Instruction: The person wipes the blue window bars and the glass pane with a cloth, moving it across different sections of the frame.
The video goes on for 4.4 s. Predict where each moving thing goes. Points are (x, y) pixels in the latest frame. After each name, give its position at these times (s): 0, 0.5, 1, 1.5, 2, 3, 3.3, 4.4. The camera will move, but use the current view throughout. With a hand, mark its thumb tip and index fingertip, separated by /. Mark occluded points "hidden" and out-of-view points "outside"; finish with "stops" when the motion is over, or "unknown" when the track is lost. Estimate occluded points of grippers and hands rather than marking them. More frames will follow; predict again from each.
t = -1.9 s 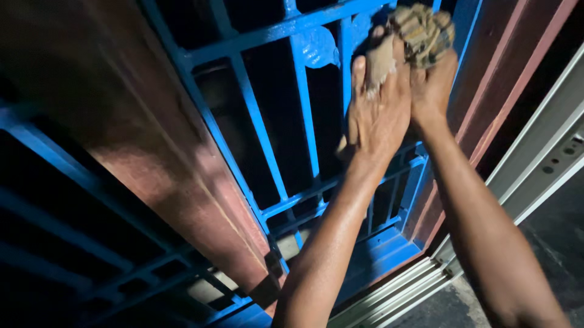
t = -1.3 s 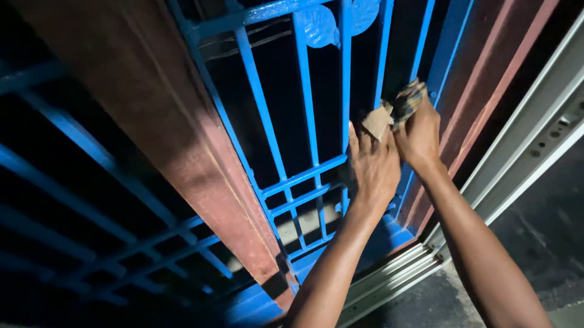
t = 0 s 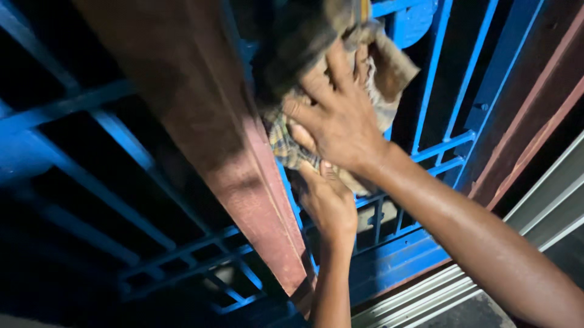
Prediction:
plaid cloth: (338, 91) (327, 137) (339, 181) (380, 193) (355, 186) (397, 194) (394, 168) (403, 171)
left hand: (328, 161)/(314, 156) (358, 200)/(328, 187) (359, 235)/(342, 211) (359, 230)/(346, 225) (352, 220)/(345, 203) (380, 222)/(369, 208) (400, 187)/(382, 173) (384, 201)/(385, 170)
right hand: (293, 122)/(285, 98) (310, 155)/(303, 139) (335, 204)/(320, 186) (377, 209)/(401, 174) (351, 194)/(349, 170) (413, 188)/(427, 168) (403, 160)/(414, 148) (411, 169)/(414, 149)

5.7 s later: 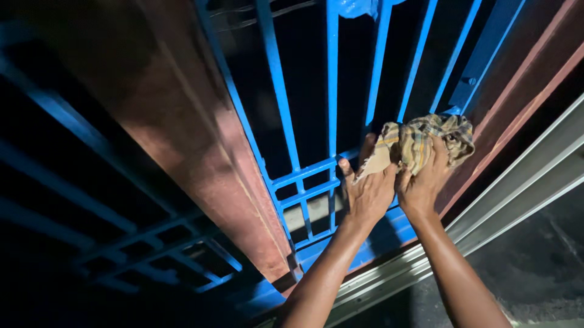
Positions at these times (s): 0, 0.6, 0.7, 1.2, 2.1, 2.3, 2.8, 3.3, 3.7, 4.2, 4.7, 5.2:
plaid cloth: (415, 144) (410, 155) (408, 159) (380, 214) (372, 185) (367, 187) (353, 218) (366, 231) (339, 210) (326, 207) (323, 211) (328, 223)
left hand: (395, 168)/(390, 142) (393, 185)/(392, 173) (394, 187)/(392, 176) (371, 223)/(372, 225) (369, 185)/(359, 177) (367, 191)/(356, 183) (365, 236)/(359, 217) (360, 240)/(354, 230) (333, 236)/(329, 227) (312, 205)/(315, 199) (316, 214)/(311, 203) (320, 229)/(311, 220)
right hand: (404, 160)/(419, 137) (418, 154)/(428, 153) (421, 163)/(427, 155) (407, 205)/(411, 198) (384, 174)/(379, 174) (380, 179)/(376, 178) (370, 198)/(371, 194) (390, 218)/(398, 206) (350, 213)/(366, 183) (330, 191)/(332, 193) (331, 202)/(337, 186) (332, 219)/(337, 214)

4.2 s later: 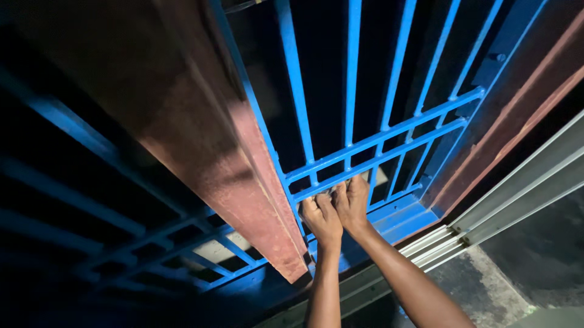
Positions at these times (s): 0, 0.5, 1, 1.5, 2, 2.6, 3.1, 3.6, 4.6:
plaid cloth: (334, 193) (330, 197) (336, 209) (338, 219) (343, 224) (403, 193) (419, 165) (398, 165) (397, 154)
left hand: (319, 191)/(322, 185) (324, 201)/(318, 190) (328, 216)/(319, 207) (334, 221)/(327, 220) (347, 240)/(338, 235) (396, 212)/(399, 211) (399, 188)/(399, 184) (403, 182)/(390, 169) (392, 155)/(386, 144)
right hand: (337, 176)/(339, 178) (339, 188)/(344, 171) (340, 205)/(345, 200) (345, 221)/(352, 203) (361, 239)/(361, 230) (458, 182)/(462, 183) (477, 157)/(485, 155) (417, 147)/(440, 136) (415, 145)/(407, 149)

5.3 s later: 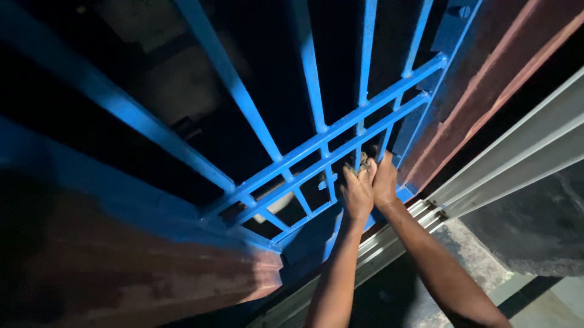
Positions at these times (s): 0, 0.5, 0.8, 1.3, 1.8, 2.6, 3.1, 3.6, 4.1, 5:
plaid cloth: (367, 164) (352, 188) (354, 217) (365, 210) (365, 212) (362, 211) (361, 210) (371, 208) (367, 219) (372, 212)
left hand: (367, 172)/(345, 166) (354, 206)/(350, 186) (342, 241)/(338, 231) (352, 235)/(347, 220) (344, 234)/(341, 224) (346, 232)/(343, 222) (343, 228)/(340, 221) (349, 230)/(341, 223) stops
right hand: (370, 161)/(380, 148) (370, 179)/(379, 158) (374, 222)/(375, 208) (375, 209)/(384, 184) (395, 219)/(385, 196) (387, 207)/(384, 195) (387, 202)/(384, 196) (404, 209)/(405, 197) (399, 224)/(391, 214) (401, 210)/(401, 196)

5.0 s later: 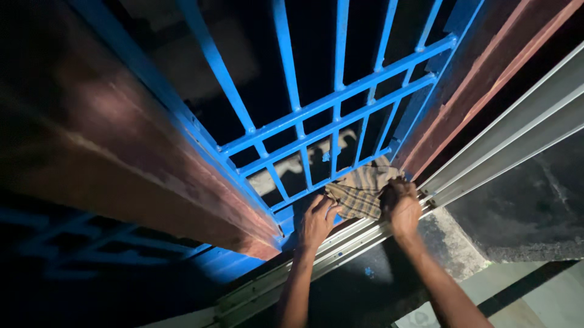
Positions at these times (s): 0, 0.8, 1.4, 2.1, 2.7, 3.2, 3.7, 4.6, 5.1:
plaid cloth: (363, 190) (342, 207) (311, 221) (307, 225) (305, 225) (332, 220) (339, 226) (362, 235) (391, 209)
left hand: (339, 206)/(335, 201) (319, 236)/(315, 231) (306, 245)/(306, 232) (299, 258)/(301, 248) (301, 256)/(302, 247) (304, 257)/(306, 250) (301, 257)/(301, 251) (315, 249)/(317, 240) (392, 239)/(390, 218)
right hand: (391, 190)/(392, 178) (371, 205)/(366, 189) (321, 230)/(308, 220) (318, 241)/(309, 227) (305, 245)/(296, 232) (336, 234)/(332, 221) (358, 225)/(350, 200) (391, 225)/(392, 214) (410, 232)/(400, 208)

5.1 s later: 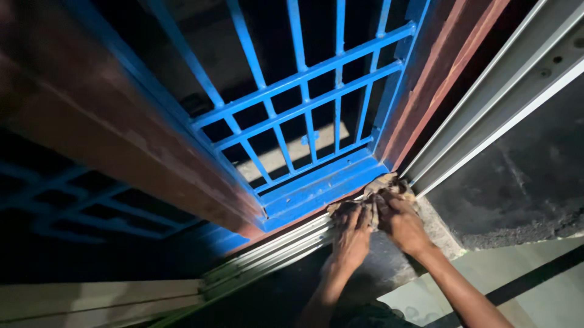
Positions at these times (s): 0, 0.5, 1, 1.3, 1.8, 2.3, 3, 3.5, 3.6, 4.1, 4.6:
plaid cloth: (370, 200) (375, 199) (374, 196) (363, 205) (296, 241) (258, 256) (331, 220) (375, 198) (378, 200) (338, 218) (283, 250)
left hand: (368, 229)/(368, 208) (368, 209)/(361, 193) (383, 222)/(372, 205) (366, 232)/(358, 213) (299, 276)/(287, 250) (252, 289)/(244, 265) (328, 242)/(319, 222) (377, 215)/(376, 203) (375, 224)/(371, 219) (336, 239)/(335, 224) (271, 276)/(277, 257)
right hand: (386, 223)/(378, 200) (382, 195)/(386, 187) (381, 224)/(380, 202) (366, 239)/(362, 208) (292, 287)/(297, 247) (263, 301)/(254, 269) (336, 244)/(338, 222) (388, 212)/(390, 206) (388, 211)/(389, 205) (351, 239)/(346, 231) (287, 266)/(285, 251)

